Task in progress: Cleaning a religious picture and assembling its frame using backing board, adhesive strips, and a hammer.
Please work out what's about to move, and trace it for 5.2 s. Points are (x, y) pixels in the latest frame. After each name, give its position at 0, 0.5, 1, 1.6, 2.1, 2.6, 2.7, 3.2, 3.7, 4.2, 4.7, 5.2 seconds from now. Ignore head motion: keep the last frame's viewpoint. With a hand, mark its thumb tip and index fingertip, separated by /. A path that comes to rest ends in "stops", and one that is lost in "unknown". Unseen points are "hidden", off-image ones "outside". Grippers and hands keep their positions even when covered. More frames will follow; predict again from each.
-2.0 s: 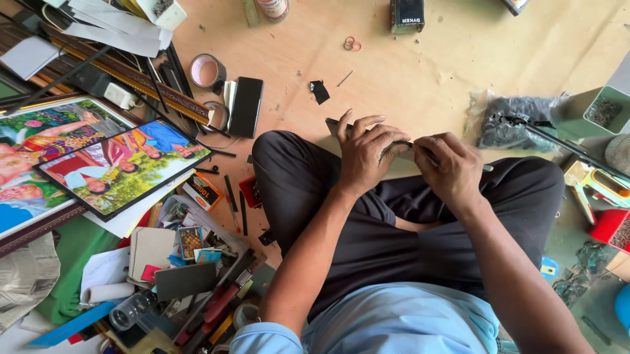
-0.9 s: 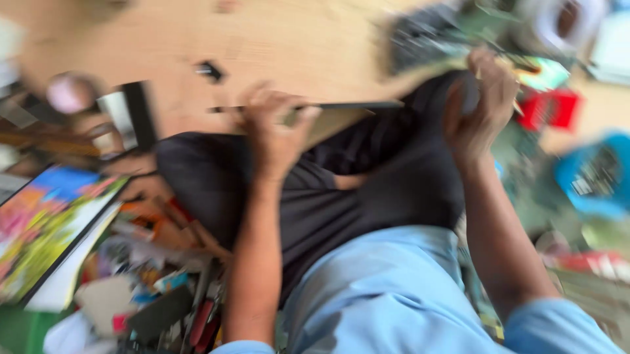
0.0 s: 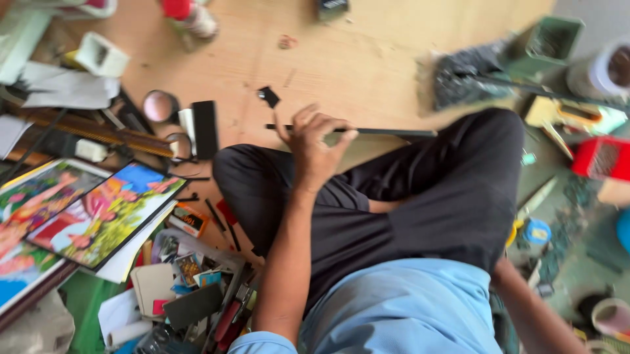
religious picture board: (356, 138) (355, 139) (370, 134) (374, 133) (363, 128) (367, 127) (362, 123) (368, 126) (368, 130) (361, 136) (360, 133) (360, 129)
wooden-handled hammer: hidden hidden hidden hidden hidden (478, 273) (478, 273) (515, 258) (585, 229) (412, 150) (403, 151) (415, 145)
grey cleaning rag: hidden (526, 270) (526, 270) (526, 270) (526, 270) outside outside hidden hidden hidden hidden hidden
left hand: (356, 133)/(348, 129) (355, 135)/(349, 130) (365, 131)/(357, 129) (349, 127)/(343, 120) (341, 121)/(334, 115) (343, 107)/(336, 103) (337, 107)/(330, 101) (367, 128)/(359, 125) (364, 129)/(357, 128) (365, 136)/(358, 134) (363, 132)/(357, 132) (364, 130)/(348, 121)
right hand: (478, 215)/(487, 193) (485, 259)/(498, 246) (484, 302)/(495, 293) (462, 289)/(482, 269) (477, 281)/(505, 274) outside (497, 340)/(493, 334) (480, 255)/(486, 247) (576, 218)/(583, 202) (430, 173)/(430, 150) (431, 174)/(427, 151) (441, 167)/(439, 144)

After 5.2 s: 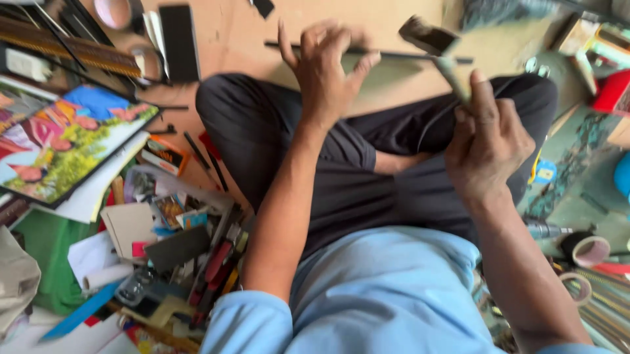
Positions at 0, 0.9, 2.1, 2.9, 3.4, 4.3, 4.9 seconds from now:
religious picture board: (374, 54) (375, 60) (357, 80) (418, 76) (419, 75) (400, 74) (410, 68)
wooden-handled hammer: (453, 76) (420, 89) hidden (551, 145) stops
long black edging strip: (596, 14) (596, 14) (622, 34) outside outside (527, 60) (499, 61)
left hand: (379, 55)/(360, 41) (367, 57)/(369, 51) (446, 93)/(440, 82) (340, 42)/(344, 59) (348, 42)/(353, 51) (330, 71)/outside (322, 44)/(333, 4)
right hand: (471, 108)/(478, 78) (440, 113)/(435, 84) (555, 14)/(553, 2) (532, 57)/(538, 41) (551, 61)/(561, 48) (362, 63)/(362, 47) (346, 61)/(343, 44)

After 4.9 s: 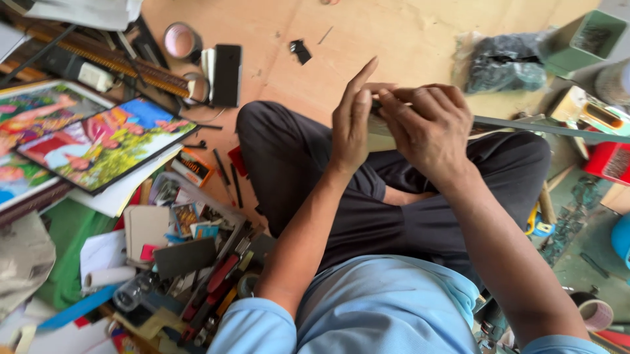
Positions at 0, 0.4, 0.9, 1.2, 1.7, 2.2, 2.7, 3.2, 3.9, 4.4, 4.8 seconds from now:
religious picture board: (433, 120) (427, 125) (419, 114) (427, 116) (434, 120) (430, 126) (434, 127) (419, 124) (401, 116) (438, 116) (430, 106)
long black edging strip: (507, 124) (495, 126) (498, 117) (494, 117) (513, 121) (494, 124) (502, 129) (488, 133) (486, 129) (578, 130) (550, 110)
left hand: (362, 91)/(374, 62) (356, 92)/(377, 60) (333, 107)/(384, 90) (347, 121)/(367, 57) (352, 91)/(375, 76) (354, 92)/(366, 84) (353, 93)/(370, 95) (350, 95)/(355, 101) (474, 118)/(511, 101) (485, 119)/(508, 112) (486, 105)/(503, 96)
right hand: (380, 107)/(380, 93) (370, 100)/(368, 90) (388, 102)/(383, 91) (366, 105)/(365, 90) (370, 105)/(367, 91) (488, 118)/(488, 113) (496, 137)/(511, 116) (477, 128)/(477, 120) (471, 128)/(469, 125) outside (523, 225)/(546, 223)

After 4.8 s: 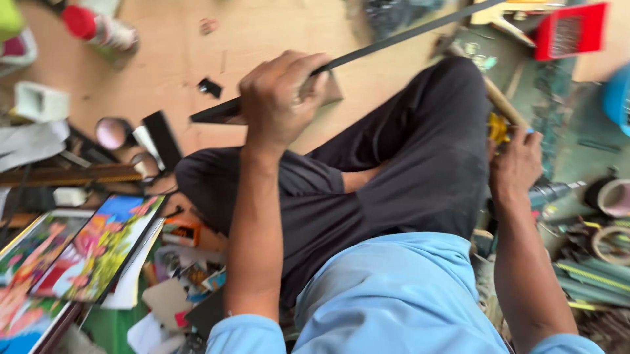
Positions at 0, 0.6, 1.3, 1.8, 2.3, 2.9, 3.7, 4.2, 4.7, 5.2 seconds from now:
religious picture board: (266, 103) (240, 109) (243, 111) (241, 109) (237, 112) (239, 111) (229, 115) (261, 103) (245, 100) (236, 102)
yellow-handled scissors: (498, 128) (510, 164) (448, 143) (408, 151) (347, 111) (374, 72) (353, 61) (332, 46) stops
long black edging strip: (349, 57) (359, 53) (354, 59) (357, 44) (351, 56) (233, 105) (217, 110) (259, 91) (244, 91) (236, 97)
left hand: (321, 72)/(323, 59) (320, 76)/(313, 63) (323, 78)/(317, 71) (316, 68)/(310, 56) (313, 73)/(305, 67) (320, 84)/(315, 71) (309, 78)/(286, 16) (275, 100)/(247, 72) (240, 99)/(227, 87) (233, 104)/(222, 90)
right hand: (491, 142)/(512, 130) (510, 175)/(523, 171) (469, 178)/(471, 154) (411, 190)/(406, 175) (347, 163)/(344, 132) (377, 109)/(380, 93) (341, 62)/(327, 50) (305, 78)/(298, 65) outside outside

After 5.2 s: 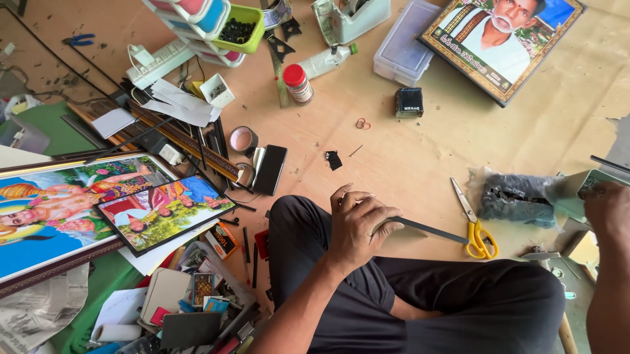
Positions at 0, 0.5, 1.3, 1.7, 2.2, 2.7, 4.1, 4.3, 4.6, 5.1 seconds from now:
religious picture board: (406, 226) (405, 226) (408, 226) (413, 231) (411, 224) (408, 222) (422, 232) (431, 238) (440, 246) (446, 246)
long black edging strip: (408, 223) (408, 224) (407, 219) (417, 224) (411, 218) (406, 217) (422, 223) (428, 225) (437, 234) (443, 234)
left hand: (405, 226)/(400, 211) (404, 228)/(400, 213) (404, 221)/(398, 210) (412, 224)/(407, 214) (417, 223)/(412, 214) (415, 223)/(412, 218) (419, 229)/(414, 214) (421, 229)/(415, 216) (426, 236)/(420, 223) unknown
right hand: (594, 193)/(591, 190) (590, 188)/(590, 187) (602, 181)/(606, 178) (483, 211)/(481, 206) (425, 222)/(427, 218) (417, 221)/(418, 215) (418, 245)/(417, 243) (387, 273)/(387, 266) (364, 267)/(365, 267) (372, 285)/(370, 284)

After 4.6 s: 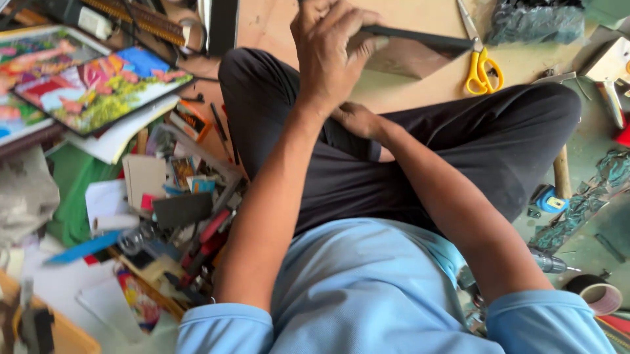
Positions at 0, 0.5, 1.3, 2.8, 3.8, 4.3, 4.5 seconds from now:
religious picture board: (404, 51) (411, 49) (424, 45) (403, 34) (383, 24) (396, 32) (398, 34)
long black edging strip: (399, 33) (407, 32) (422, 29) (401, 20) (382, 17) (406, 26) (408, 29)
right hand: (329, 109)/(333, 110) (339, 126)/(339, 127) (329, 92)/(328, 91) (422, 13)/(429, 11) (409, 18)/(401, 9) (446, 50)/(455, 19) (574, 91)/(604, 67)

